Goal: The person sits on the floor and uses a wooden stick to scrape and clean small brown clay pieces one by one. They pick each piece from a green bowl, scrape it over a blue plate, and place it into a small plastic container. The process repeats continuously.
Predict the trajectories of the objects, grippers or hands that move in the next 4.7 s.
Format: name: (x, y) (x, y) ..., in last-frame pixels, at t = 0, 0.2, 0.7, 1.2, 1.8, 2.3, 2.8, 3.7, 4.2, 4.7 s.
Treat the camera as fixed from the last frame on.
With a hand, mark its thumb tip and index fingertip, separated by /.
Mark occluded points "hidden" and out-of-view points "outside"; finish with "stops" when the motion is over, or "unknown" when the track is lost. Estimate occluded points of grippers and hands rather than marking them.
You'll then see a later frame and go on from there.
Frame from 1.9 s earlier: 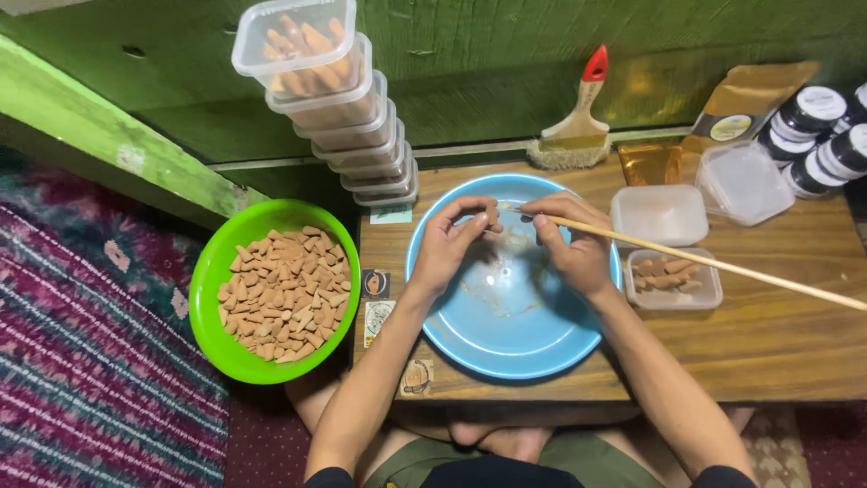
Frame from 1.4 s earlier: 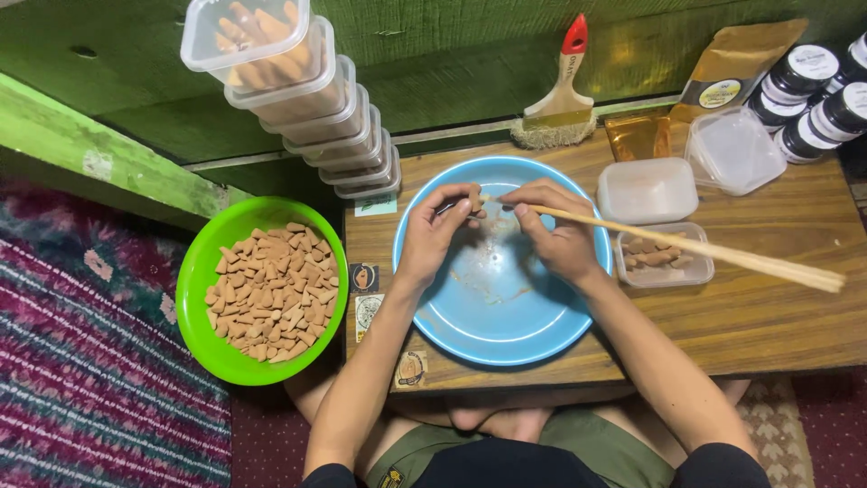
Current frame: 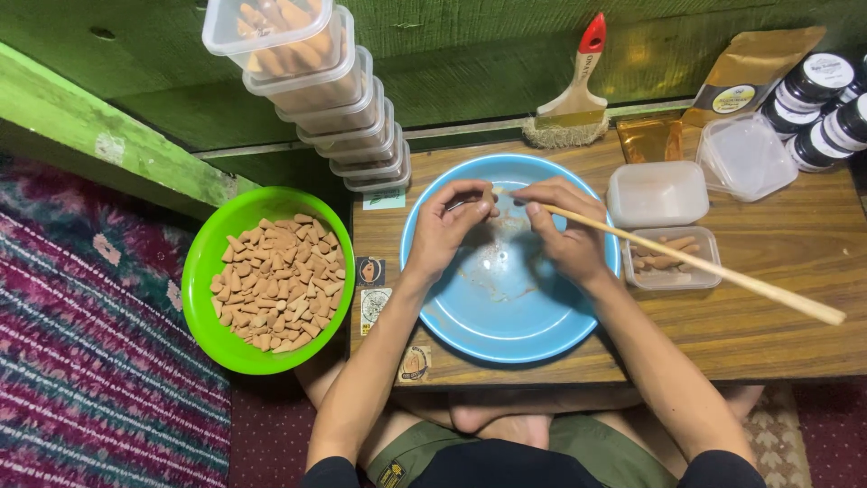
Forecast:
long wooden stick tool: (675, 255) (680, 240) (683, 250) (662, 264) (684, 255) (672, 260) (678, 258) (679, 254) (690, 243) (684, 255)
left hand: (488, 205)/(487, 183) (486, 204)/(486, 182) (483, 204)/(485, 184) (488, 205)/(487, 186) (482, 201)/(483, 183) (487, 203)/(488, 184) (479, 200)/(481, 171) (484, 200)/(480, 177) (492, 206)/(485, 183) (505, 217)/(491, 194)

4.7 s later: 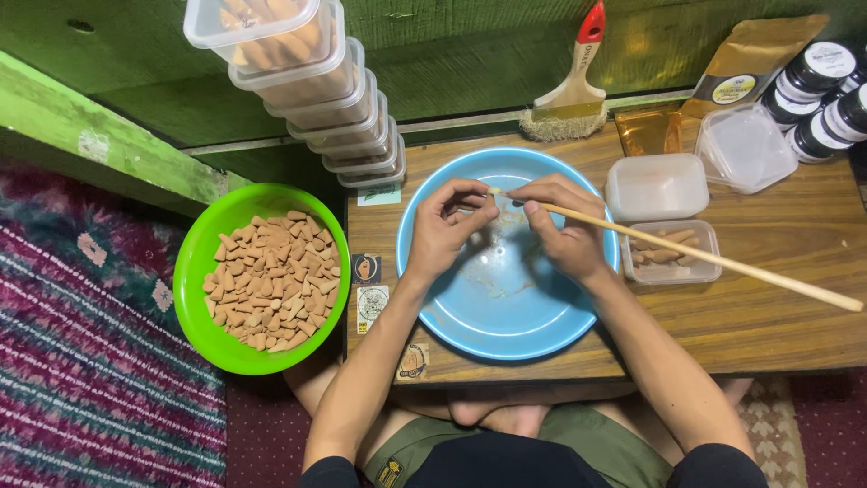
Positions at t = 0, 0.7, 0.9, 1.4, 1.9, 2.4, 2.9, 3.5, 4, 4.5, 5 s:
long wooden stick tool: (684, 249) (674, 258) (699, 225) (677, 251) (695, 250) (689, 264) (678, 270) (690, 238) (691, 243) (686, 260) (670, 263)
left hand: (502, 211)/(488, 188) (502, 213)/(488, 191) (502, 212)/(489, 190) (498, 209)/(485, 188) (496, 208)/(482, 188) (495, 207)/(482, 185) (489, 205)/(487, 184) (482, 199)/(484, 173) (481, 199)/(481, 171) (480, 200)/(483, 172) (483, 201)/(489, 175)

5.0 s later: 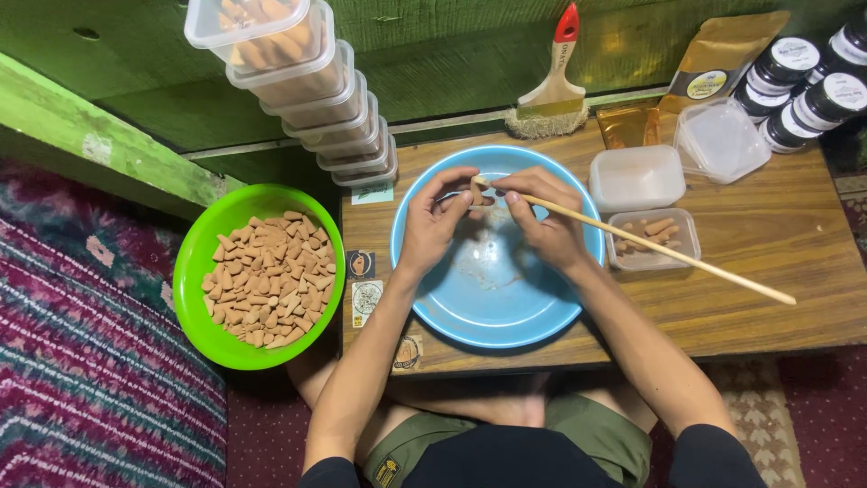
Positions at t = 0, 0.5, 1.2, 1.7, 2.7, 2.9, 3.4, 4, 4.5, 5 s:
long wooden stick tool: (645, 243) (657, 213) (653, 210) (657, 235) (662, 187) (656, 224) (666, 193) (651, 227) (663, 206) (657, 235)
right hand: (507, 188)/(492, 185) (502, 194)/(493, 198) (498, 195)/(488, 200) (509, 188)/(495, 189) (503, 197)/(493, 204) (507, 190)/(494, 192) (504, 193)/(494, 201) (504, 188)/(490, 188) (506, 191)/(495, 195) (508, 186)/(495, 186)

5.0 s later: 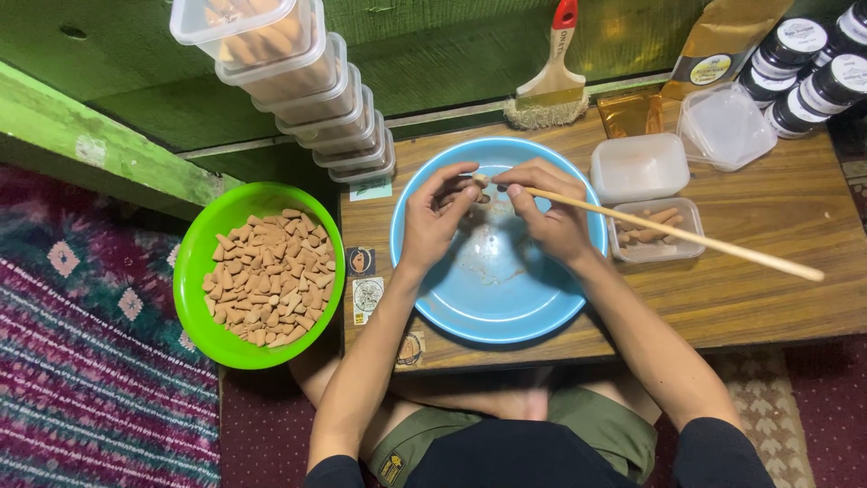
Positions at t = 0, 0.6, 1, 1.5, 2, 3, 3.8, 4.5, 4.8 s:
long wooden stick tool: (658, 228) (662, 208) (657, 229) (651, 226) (654, 211) (655, 230) (674, 199) (660, 208) (653, 227)

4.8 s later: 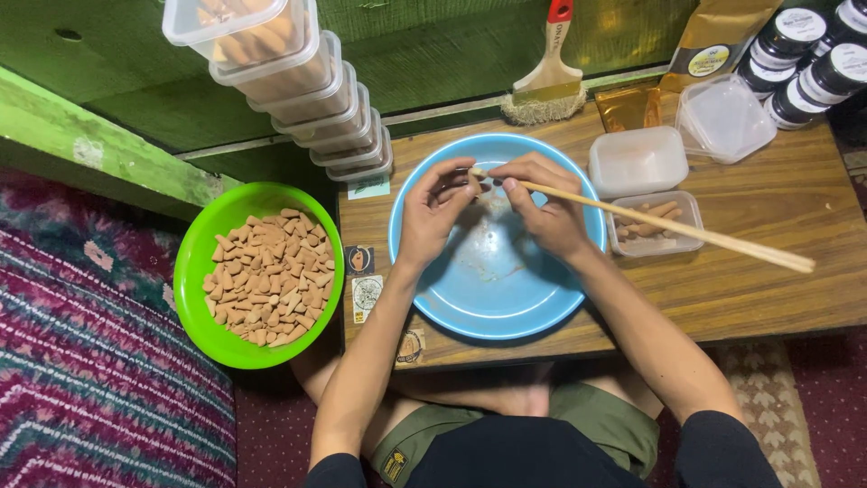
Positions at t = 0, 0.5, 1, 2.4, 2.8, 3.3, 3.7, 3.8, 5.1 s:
long wooden stick tool: (652, 220) (655, 211) (652, 228) (658, 216) (657, 225) (653, 218) (660, 208) (670, 184) (665, 194)

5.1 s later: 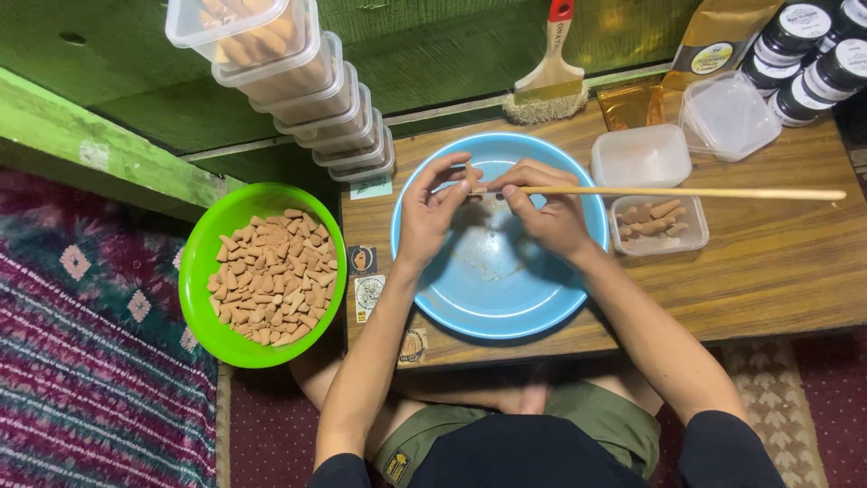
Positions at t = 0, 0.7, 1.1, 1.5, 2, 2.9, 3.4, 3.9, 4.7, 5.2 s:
long wooden stick tool: (667, 191) (668, 178) (661, 198) (662, 219) (671, 196) (671, 211) (672, 177) (665, 184) (672, 172) (663, 191)
left hand: (468, 183)/(466, 153) (472, 186)/(473, 157) (466, 182)/(466, 154) (476, 190)/(478, 160) (474, 187)/(475, 158) (478, 190)/(483, 164) (466, 181)/(468, 156) (464, 180)/(465, 153) (474, 187)/(473, 157) (465, 180)/(464, 152)
right hand: (501, 181)/(489, 188) (501, 181)/(491, 190) (500, 179)/(488, 186) (510, 169)/(495, 172) (505, 175)/(494, 181) (512, 168)/(498, 170) (503, 179)/(492, 189) stops

